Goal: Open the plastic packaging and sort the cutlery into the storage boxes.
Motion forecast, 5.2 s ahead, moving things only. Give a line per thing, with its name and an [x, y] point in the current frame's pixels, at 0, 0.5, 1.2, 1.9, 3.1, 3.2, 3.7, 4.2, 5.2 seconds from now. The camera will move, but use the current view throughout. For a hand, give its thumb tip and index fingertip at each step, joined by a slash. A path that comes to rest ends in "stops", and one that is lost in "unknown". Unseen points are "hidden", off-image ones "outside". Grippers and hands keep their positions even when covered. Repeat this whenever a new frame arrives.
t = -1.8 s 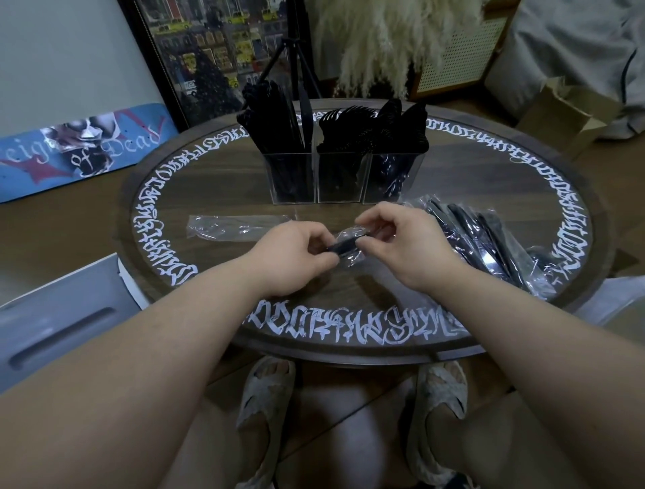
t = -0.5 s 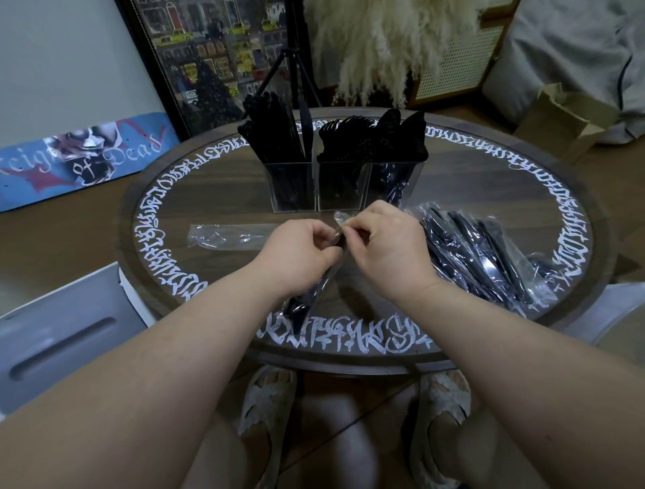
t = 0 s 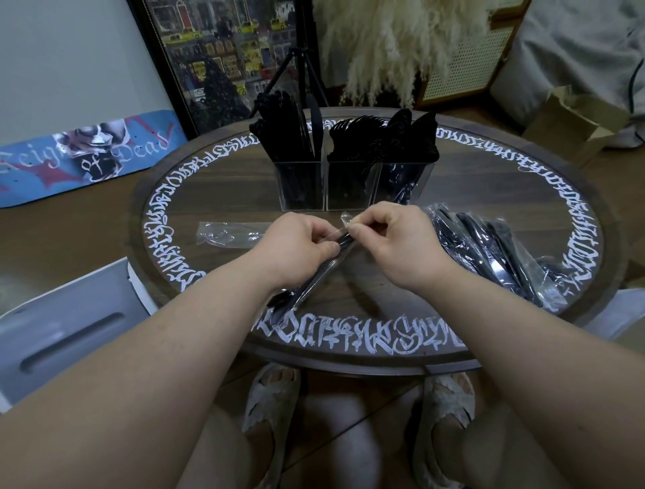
clear plastic cutlery wrapper: [307, 276] [318, 272] [310, 263] [320, 247] [304, 208] [300, 214] [274, 232] [304, 261] [304, 261]
black plastic knife: [309, 279] [318, 275] [309, 269] [338, 243] [350, 212] [352, 216] [408, 210] [360, 230] [356, 241]
black plastic fork: [307, 279] [316, 275] [307, 269] [338, 243] [353, 209] [354, 214] [408, 209] [357, 230] [352, 249]
black plastic spoon: [305, 280] [315, 277] [306, 269] [338, 243] [353, 209] [354, 214] [404, 208] [357, 222] [350, 246]
left hand: [342, 244]/[350, 245] [345, 243]/[343, 240] [331, 248]/[332, 243] [337, 248]/[342, 237] [236, 214]/[242, 211] [239, 210]/[235, 190] [308, 255]/[304, 237] [353, 204]/[333, 202] [347, 222]/[359, 197]
right hand: [348, 225]/[347, 232] [357, 216]/[354, 223] [405, 182]/[403, 181] [354, 230]/[350, 232] [394, 208]/[398, 211] [398, 212]/[400, 214] [449, 209]/[443, 209] [394, 254]/[396, 243] [345, 201]/[348, 199]

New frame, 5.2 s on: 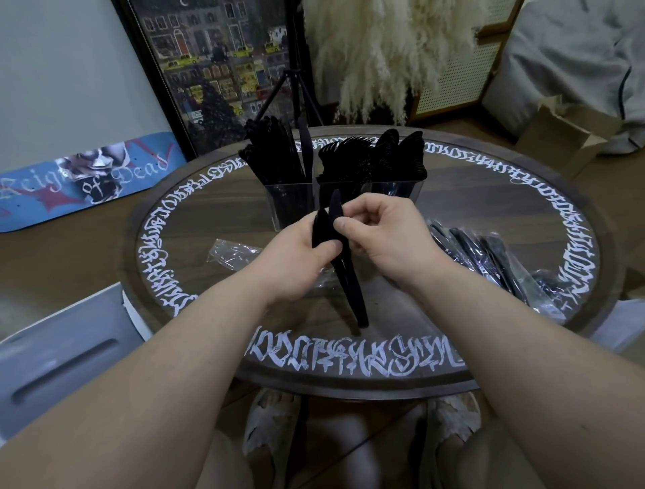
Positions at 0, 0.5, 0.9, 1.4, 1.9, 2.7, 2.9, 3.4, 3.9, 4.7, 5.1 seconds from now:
black plastic knife: [347, 262] [349, 268] [351, 256] [312, 112] [284, 133] hidden hidden hidden hidden hidden hidden
black plastic fork: [343, 270] [341, 270] [317, 269] [259, 218] [253, 190] [313, 54] [328, 137] hidden hidden hidden hidden
black plastic spoon: [341, 267] [341, 266] [325, 269] [264, 218] [256, 190] [429, 104] [433, 105] [448, 80] [404, 150] hidden hidden
clear plastic cutlery wrapper: hidden hidden hidden hidden hidden hidden hidden hidden hidden [438, 283] [407, 266]
black plastic knife: hidden hidden hidden hidden hidden hidden hidden hidden hidden [438, 283] [407, 266]
black plastic fork: hidden hidden hidden hidden hidden hidden hidden hidden hidden [438, 283] [407, 266]
black plastic spoon: hidden hidden hidden hidden hidden hidden hidden hidden hidden [438, 283] [407, 266]
left hand: [337, 243]/[348, 218] [343, 236]/[344, 228] [339, 229]/[336, 230] [265, 172]/[261, 179] [264, 153]/[256, 153] [308, 24]/[317, 14] [327, 108]/[331, 118] [414, 170]/[402, 112] [396, 177]/[390, 118] [391, 267]/[389, 235] [394, 264]/[396, 216]
right hand: [334, 222]/[337, 221] [342, 233]/[344, 227] [346, 227]/[349, 226] [337, 59]/[324, 37] [299, 119]/[286, 108] [468, 67]/[462, 60] [472, 67]/[466, 64] [497, 28]/[485, 27] [417, 128]/[402, 126] [436, 304]/[459, 294] [414, 277]/[410, 271]

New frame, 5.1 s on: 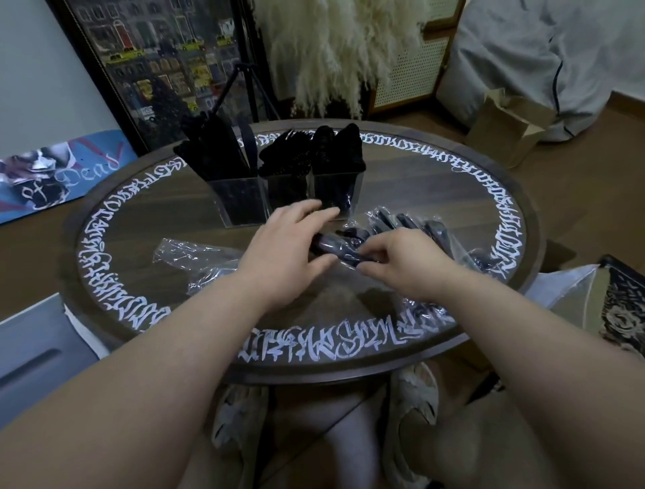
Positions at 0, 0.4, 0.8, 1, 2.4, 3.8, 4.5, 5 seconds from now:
clear plastic cutlery wrapper: [348, 253] [304, 241] [276, 243] [264, 240] [251, 267] [251, 268] [248, 271] [248, 277]
black plastic knife: [348, 253] [304, 242] [281, 241] [269, 239] [252, 269] [251, 270] [247, 276] [246, 281]
black plastic fork: [348, 253] [304, 242] [281, 241] [269, 239] [252, 269] [249, 270] [245, 274] [244, 281]
black plastic spoon: [348, 253] [304, 242] [281, 241] [269, 239] [252, 269] [249, 270] [245, 274] [244, 281]
left hand: [335, 252]/[336, 206] [276, 236]/[272, 237] [268, 239]/[270, 240] [258, 240]/[258, 238] [274, 240]/[278, 237] [272, 229]/[280, 226] [266, 231]/[277, 226] [280, 240]/[280, 230]
right hand: [354, 263]/[352, 258] [346, 240]/[341, 238] [302, 239]/[297, 232] [291, 233]/[290, 221] [280, 230]/[288, 221] [279, 222]/[279, 228] [292, 221]/[289, 226] [292, 220]/[289, 227]

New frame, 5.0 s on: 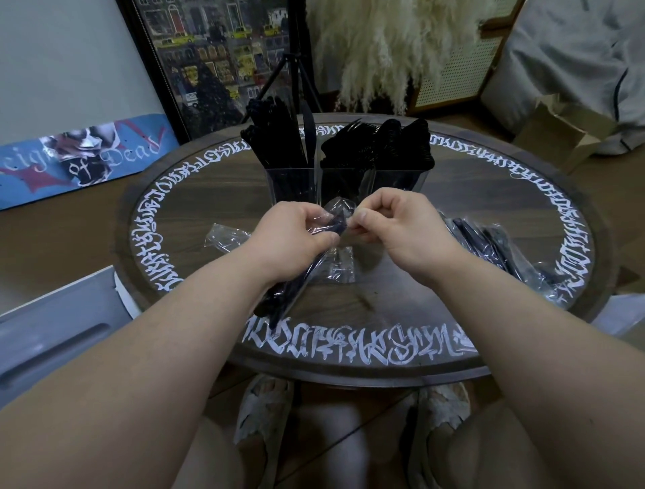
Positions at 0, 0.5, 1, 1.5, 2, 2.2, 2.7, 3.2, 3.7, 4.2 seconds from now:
clear plastic cutlery wrapper: [305, 270] [306, 273] [297, 267] [319, 251] [321, 222] [329, 217] [345, 218] [319, 225] [296, 259] [290, 258]
black plastic knife: [303, 274] [304, 278] [296, 275] [336, 247] [323, 225] [331, 219] [344, 221] [366, 223] [366, 261] [369, 266]
black plastic fork: [301, 274] [302, 278] [294, 275] [336, 247] [323, 225] [331, 219] [344, 221] [369, 220] [366, 259] [369, 264]
black plastic spoon: [301, 274] [302, 278] [294, 275] [336, 247] [323, 225] [329, 219] [342, 221] [369, 220] [364, 259] [366, 262]
left hand: [341, 235]/[340, 225] [345, 231]/[339, 224] [332, 248]/[325, 240] [338, 253]/[331, 236] [303, 208]/[288, 176] [269, 228]/[275, 215] [285, 225]/[290, 226] [247, 221]/[247, 225] [324, 285]/[327, 237] [308, 282]/[315, 244]
right hand: [355, 216]/[354, 222] [342, 214]/[349, 222] [391, 191]/[391, 186] [354, 222]/[344, 215] [369, 218]/[373, 219] [386, 213]/[389, 212] [392, 212]/[397, 215] [409, 212]/[418, 213] [410, 249]/[412, 257] [386, 269]/[394, 269]

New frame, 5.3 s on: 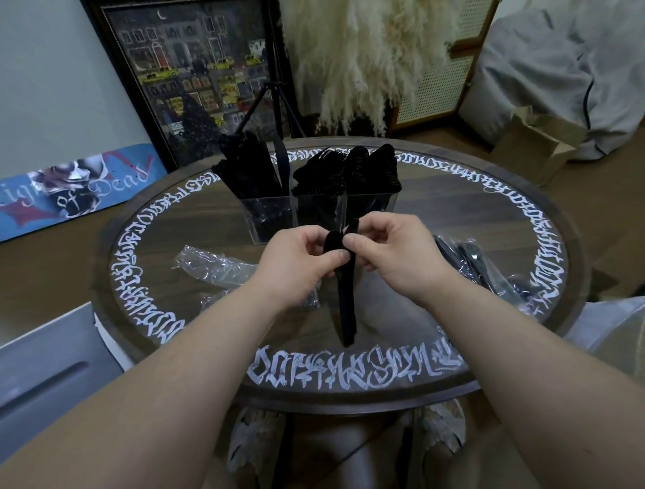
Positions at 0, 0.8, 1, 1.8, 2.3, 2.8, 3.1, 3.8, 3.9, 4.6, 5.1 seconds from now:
black plastic knife: [349, 282] [288, 130] [261, 114] hidden hidden hidden hidden hidden hidden hidden hidden
black plastic fork: [345, 286] [250, 234] [239, 217] [289, 216] [287, 93] hidden hidden hidden hidden hidden hidden
black plastic spoon: [343, 284] [245, 229] [233, 212] [300, 208] [397, 96] [420, 75] [387, 97] [382, 156] [382, 156] hidden hidden
plastic-wrapped black cutlery set: hidden hidden hidden hidden hidden hidden hidden hidden hidden [438, 283] [402, 269]
left hand: [348, 253]/[348, 250] [239, 184]/[229, 176] [233, 173]/[230, 165] [291, 169]/[297, 153] [284, 44]/[290, 41] [343, 134]/[328, 115] [367, 184]/[357, 138] [364, 192]/[349, 148] [368, 196]/[354, 155] [399, 277]/[397, 245] [396, 268]/[398, 242]
right hand: [344, 238]/[345, 239] [295, 77]/[289, 71] [280, 55]/[275, 54] [300, 156]/[288, 146] [423, 71]/[419, 62] [469, 31]/[464, 27] [421, 58]/[415, 55] [403, 129]/[377, 123] [417, 138]/[397, 135] [440, 278]/[445, 281] [410, 273]/[412, 267]

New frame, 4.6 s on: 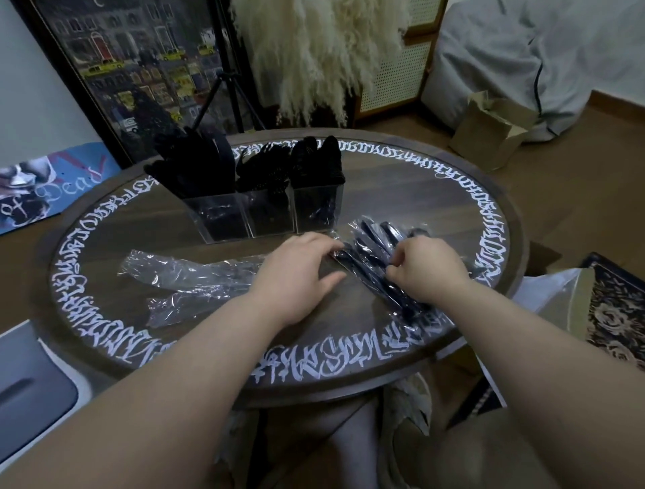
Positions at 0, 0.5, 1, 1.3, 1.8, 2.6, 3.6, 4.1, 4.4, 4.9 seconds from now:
plastic-wrapped black cutlery set: [388, 270] [348, 259] [307, 254] [289, 259] [252, 258] [242, 283] [246, 289] [242, 281] [257, 287] [253, 262]
left hand: [346, 268]/[344, 236] [342, 259]/[344, 233] [301, 258]/[287, 242] [283, 264]/[282, 260] [259, 260]/[247, 254] [261, 258]/[273, 251] [265, 253]/[280, 243] [256, 251]/[268, 241] [268, 268]/[264, 254] [246, 254]/[260, 253]
right hand: [389, 265]/[394, 268] [355, 263]/[357, 257] [349, 252]/[349, 239] [317, 258]/[318, 249] [287, 253]/[280, 249] [267, 244]/[272, 248] [288, 234]/[285, 247] [266, 240]/[278, 243] [278, 238]/[278, 244] [300, 240]/[291, 240]

